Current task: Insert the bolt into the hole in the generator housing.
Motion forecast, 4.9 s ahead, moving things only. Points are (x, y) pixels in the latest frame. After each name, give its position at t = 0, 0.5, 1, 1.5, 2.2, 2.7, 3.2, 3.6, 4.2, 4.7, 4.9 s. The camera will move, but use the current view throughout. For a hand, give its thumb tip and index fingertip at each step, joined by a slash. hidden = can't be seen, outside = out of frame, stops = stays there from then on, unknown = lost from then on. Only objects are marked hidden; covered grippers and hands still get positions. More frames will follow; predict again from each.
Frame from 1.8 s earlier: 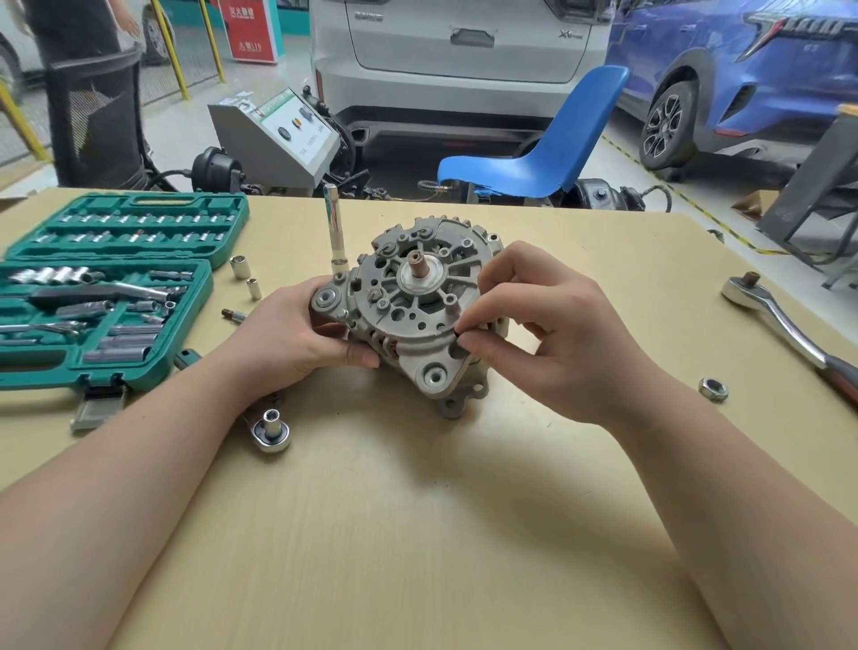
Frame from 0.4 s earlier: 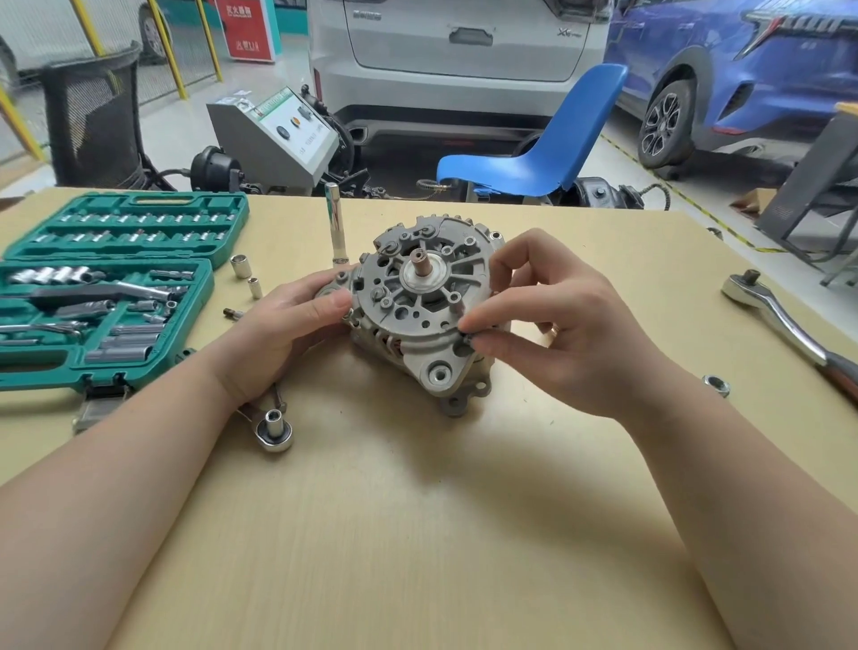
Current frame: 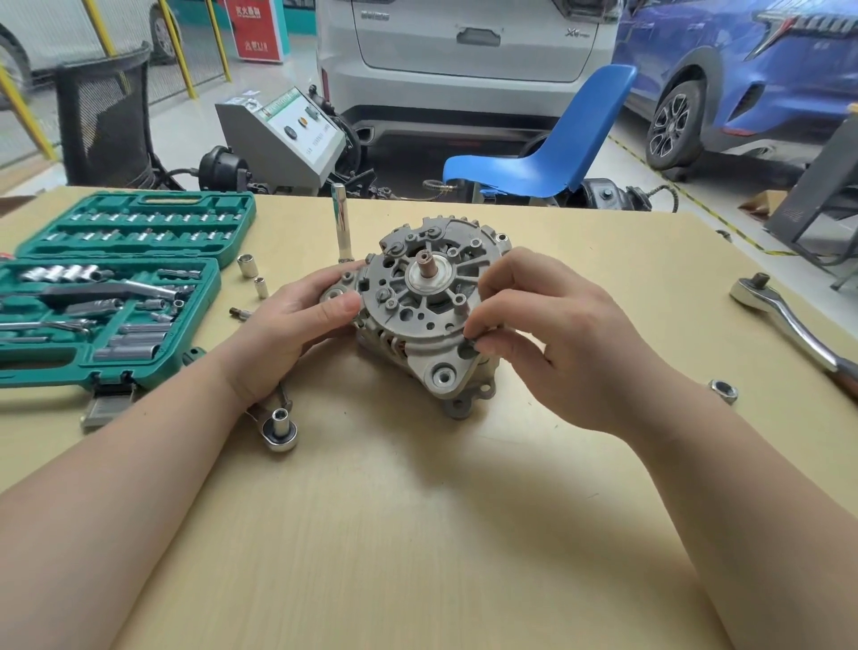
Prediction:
long steel bolt: hidden (351, 307) (363, 317) (362, 321) (362, 318) (363, 318) (356, 315) stops
left hand: (366, 297)/(373, 271) (355, 316)/(350, 296) (360, 327)/(364, 306) (360, 338)/(365, 306) (359, 334)/(366, 308) (364, 338)/(359, 313) (356, 333)/(357, 314) (359, 335)/(356, 314) (355, 329)/(357, 309) (368, 320)/(347, 312) (353, 293)/(339, 289)
right hand: (488, 328)/(483, 332) (471, 333)/(481, 325) (483, 325)/(478, 331) (473, 332)/(476, 333) (476, 343)/(467, 329) (485, 340)/(480, 335) (484, 312)/(472, 318) (482, 306)/(474, 315) (484, 309)/(459, 319) (484, 301)/(461, 307) (476, 308)/(457, 306)

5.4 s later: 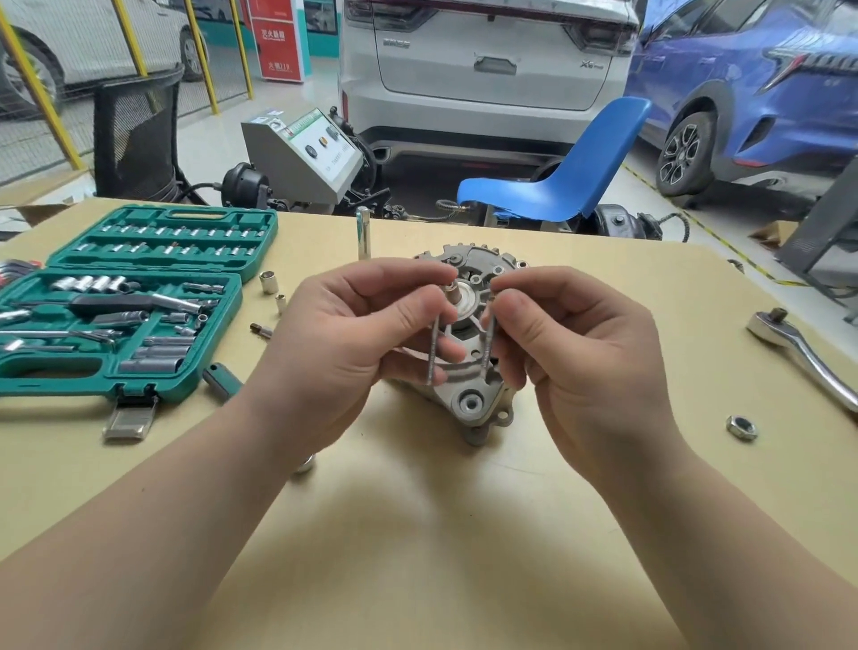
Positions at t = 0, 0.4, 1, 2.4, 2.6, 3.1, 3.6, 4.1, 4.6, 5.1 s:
long steel bolt: (488, 335) (479, 342) (520, 326) (501, 340) (500, 337) (498, 345) (496, 361) stops
long steel bolt: (434, 342) (459, 336) (405, 296) (383, 325) (383, 338) (382, 324) (378, 330) (378, 333) (375, 329) (374, 314)
left hand: (435, 303)/(452, 283) (454, 347)/(468, 283) (402, 300)/(405, 249) (386, 320)/(377, 294) (388, 335)/(381, 316) (375, 314)/(365, 290) (375, 319)/(365, 300) (375, 322)/(363, 304) (376, 318)/(361, 293) (364, 326)/(360, 304)
right hand: (501, 303)/(494, 294) (497, 316)/(484, 299) (536, 304)/(528, 292) (513, 333)/(501, 329) (511, 334)/(501, 331) (509, 344)/(502, 346) (510, 358)/(498, 359) (499, 363)/(497, 357) stops

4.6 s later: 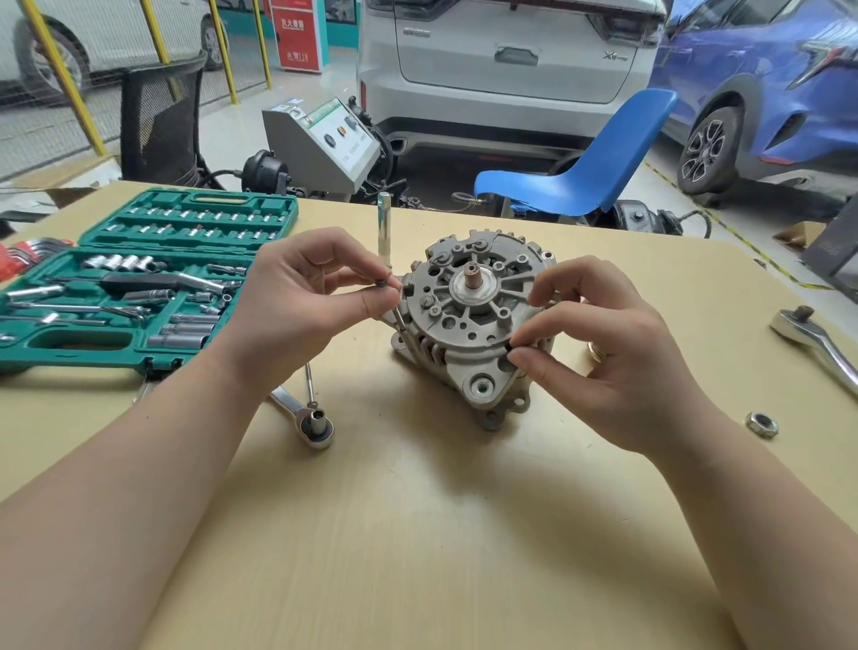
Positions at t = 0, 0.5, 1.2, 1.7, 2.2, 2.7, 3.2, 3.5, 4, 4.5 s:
gray metal generator housing: (472, 319) (472, 319) (472, 319) (472, 319) (472, 319) (472, 319) (472, 319) (472, 319) (473, 322) (512, 311)
long steel bolt: (395, 312) (395, 298) (408, 317) (408, 321) (405, 319) (562, 375) stops
long steel bolt: hidden hidden hidden hidden hidden hidden (639, 354) (639, 354) (642, 309) (646, 250)
grooved metal pulley: (598, 352) (598, 352) (598, 352) (598, 352) (598, 352) (633, 345) (724, 311) (723, 331) (729, 322) (729, 322)
left hand: (398, 301)/(385, 276) (387, 308)/(383, 286) (400, 322)/(401, 312) (405, 328)/(404, 312) (401, 325)/(410, 316) (456, 367)/(429, 249) (415, 290)/(404, 241) (370, 260)/(389, 269) (378, 289)/(380, 314) (480, 407)/(463, 411)
right hand: (516, 350)/(519, 347) (520, 350)/(514, 348) (520, 349)/(516, 347) (526, 350)/(515, 349) (680, 257)/(673, 256) (595, 358)/(611, 326) (673, 308)/(712, 279) (688, 319)/(706, 286) (628, 356)/(629, 352) (648, 293)/(621, 269)

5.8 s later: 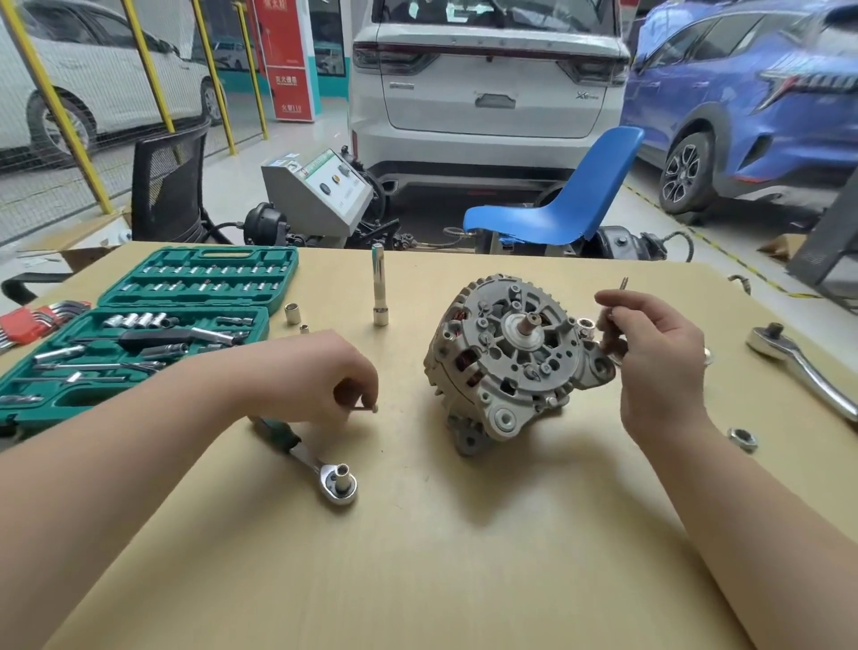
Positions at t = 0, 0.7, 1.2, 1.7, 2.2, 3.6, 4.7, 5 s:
long steel bolt: (362, 409) (460, 352) (456, 361) (450, 366) (464, 250) (453, 325) (440, 336) (453, 331)
long steel bolt: (618, 300) (474, 357) (462, 367) (462, 365) (498, 295) (489, 336) (514, 285) (520, 272)
left hand: (342, 403)/(365, 412) (455, 362)/(463, 336) (452, 368)/(465, 345) (445, 366)/(458, 341) (421, 348)/(420, 327) (413, 374)/(427, 339) (421, 374)/(436, 332) (434, 322)/(436, 285)
right hand: (613, 314)/(597, 296) (491, 314)/(480, 300) (467, 333)/(465, 322) (455, 329)/(464, 326) (475, 252)/(484, 247) (467, 303)/(470, 304) (448, 306)/(445, 316) (513, 232)/(527, 230)

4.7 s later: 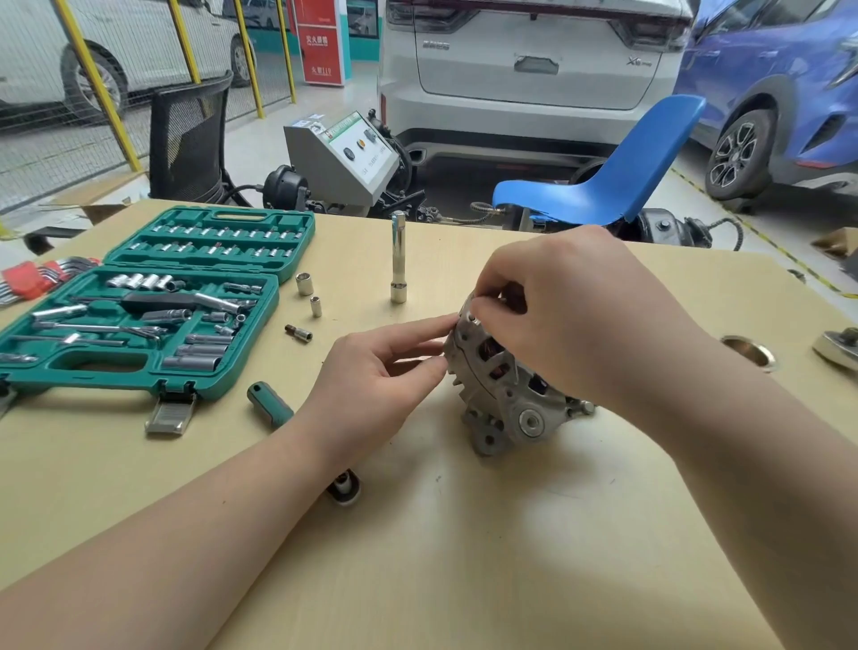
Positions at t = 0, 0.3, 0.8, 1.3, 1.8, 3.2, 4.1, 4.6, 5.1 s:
gray metal generator housing: (520, 369) (520, 369) (520, 369) (520, 369) (520, 369) (520, 369) (546, 333) (544, 337) (542, 345)
long steel bolt: (464, 319) (479, 310) stops
long steel bolt: (556, 265) (565, 249) (569, 232) (555, 234) (545, 240) (539, 249) stops
left hand: (438, 361)/(459, 314) (459, 303)/(463, 260) (521, 218)/(558, 247) (520, 232)/(552, 244) (517, 233)/(545, 250) (518, 231)/(553, 256) (516, 278)/(535, 262) (428, 170)/(457, 191) (537, 281)/(535, 301)
right hand: (477, 285)/(471, 297) (562, 198)/(579, 197) (587, 210)/(593, 199) (570, 213)/(569, 199) (553, 219)/(553, 208) (539, 226)/(558, 238) (593, 253)/(601, 314) (594, 256)/(569, 287) (583, 270)/(565, 287)

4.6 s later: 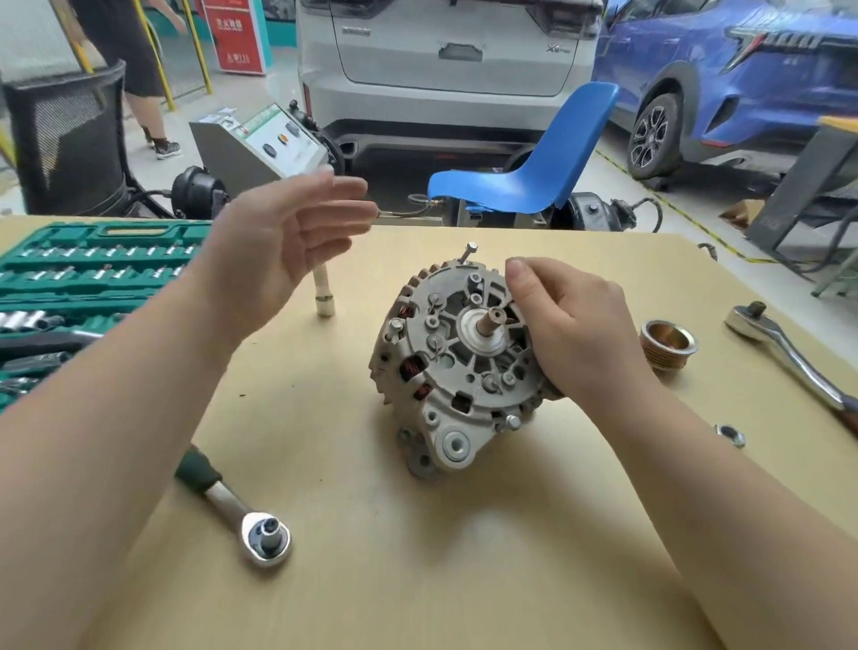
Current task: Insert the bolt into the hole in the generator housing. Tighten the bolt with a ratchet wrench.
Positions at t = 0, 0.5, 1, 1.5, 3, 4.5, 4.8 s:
gray metal generator housing: (463, 362) (463, 363) (453, 364) (458, 366) (455, 407) stops
green-handled ratchet wrench: (228, 504) (228, 504) (228, 504) (228, 504) (198, 561) (439, 302) (435, 309)
left hand: (331, 177)/(368, 197) (463, 289)/(465, 308) (443, 285)/(456, 291) (453, 288)/(471, 291) (288, 527)/(301, 510) (399, 341)/(394, 322) (403, 342)/(395, 321)
right hand: (516, 260)/(495, 293) (507, 274)/(493, 291) (491, 278)/(490, 294) (504, 283)/(498, 294) (312, 502)/(307, 481) (412, 310)/(387, 294) (414, 317)/(391, 301)

